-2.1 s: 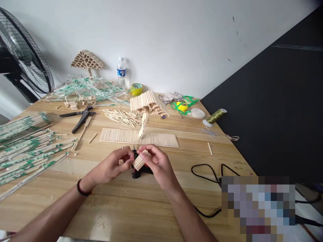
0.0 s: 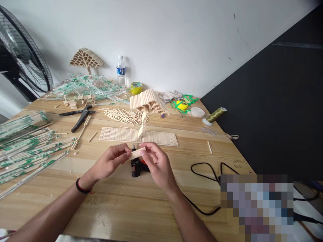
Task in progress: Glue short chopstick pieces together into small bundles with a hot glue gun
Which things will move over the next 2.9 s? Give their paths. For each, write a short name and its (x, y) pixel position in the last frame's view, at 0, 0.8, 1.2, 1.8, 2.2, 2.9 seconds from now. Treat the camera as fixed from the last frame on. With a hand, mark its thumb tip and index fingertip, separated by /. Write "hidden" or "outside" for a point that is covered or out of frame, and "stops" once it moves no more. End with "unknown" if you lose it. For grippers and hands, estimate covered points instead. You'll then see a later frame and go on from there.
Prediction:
left hand: (132, 152)/(128, 161) (137, 165)/(136, 159) (137, 171)/(142, 145) (138, 175)/(141, 149) (137, 176)/(142, 148) (134, 167)/(140, 142)

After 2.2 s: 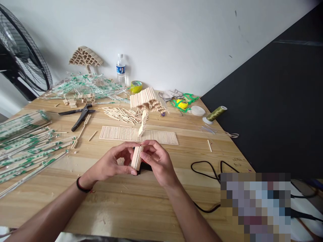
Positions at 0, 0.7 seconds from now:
left hand: (137, 175)/(142, 147) (135, 166)/(140, 141)
right hand: (140, 154)/(142, 146) (143, 147)/(140, 144)

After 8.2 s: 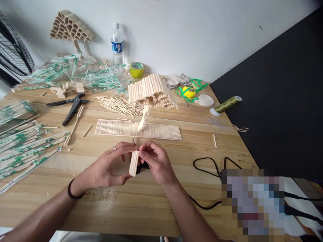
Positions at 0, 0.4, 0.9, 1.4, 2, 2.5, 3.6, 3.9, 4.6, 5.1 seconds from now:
small bundle of short wooden chopstick pieces: (134, 163) (132, 160) (131, 161) (131, 162) (131, 161) (130, 159) (126, 150) (125, 152) (131, 156) (129, 153)
left hand: (129, 173)/(140, 151) (127, 171)/(137, 150) (128, 172)/(137, 150) (129, 174)/(137, 151) (130, 173)/(137, 152) (129, 171)/(135, 148) (118, 150)/(130, 139) (118, 152)/(129, 142) (128, 167)/(133, 147) (124, 162)/(131, 146)
right hand: (138, 151)/(140, 152) (138, 151)/(140, 151) (133, 154)/(137, 159) (136, 153)/(138, 163) (140, 151)/(140, 158) (142, 149)/(142, 157) (135, 156)/(135, 159) (136, 160)/(137, 164) (130, 157)/(131, 158) (134, 159)/(136, 160)

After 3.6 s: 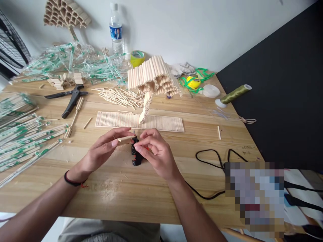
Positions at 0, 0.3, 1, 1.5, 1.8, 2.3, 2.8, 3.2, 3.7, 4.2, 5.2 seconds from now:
small bundle of short wooden chopstick pieces: (126, 141) (125, 143) (131, 147) (129, 144) stops
left hand: (118, 141)/(130, 130) (118, 142)/(129, 133) (128, 158)/(134, 138) (124, 152)/(131, 137) (124, 153)/(131, 139) (123, 150)/(131, 138) (121, 148)/(130, 137) (122, 149)/(130, 136) (123, 149)/(131, 137) (124, 151)/(131, 138) (127, 152)/(132, 139)
right hand: (136, 147)/(135, 150) (137, 150)/(138, 154) (131, 148)/(131, 149) (135, 149)/(137, 151) (136, 146)/(139, 149) (140, 146)/(144, 149) (137, 146)/(139, 148) (134, 148)/(134, 149) (135, 147)/(136, 148) (134, 148)/(132, 150) (134, 146)/(128, 149)

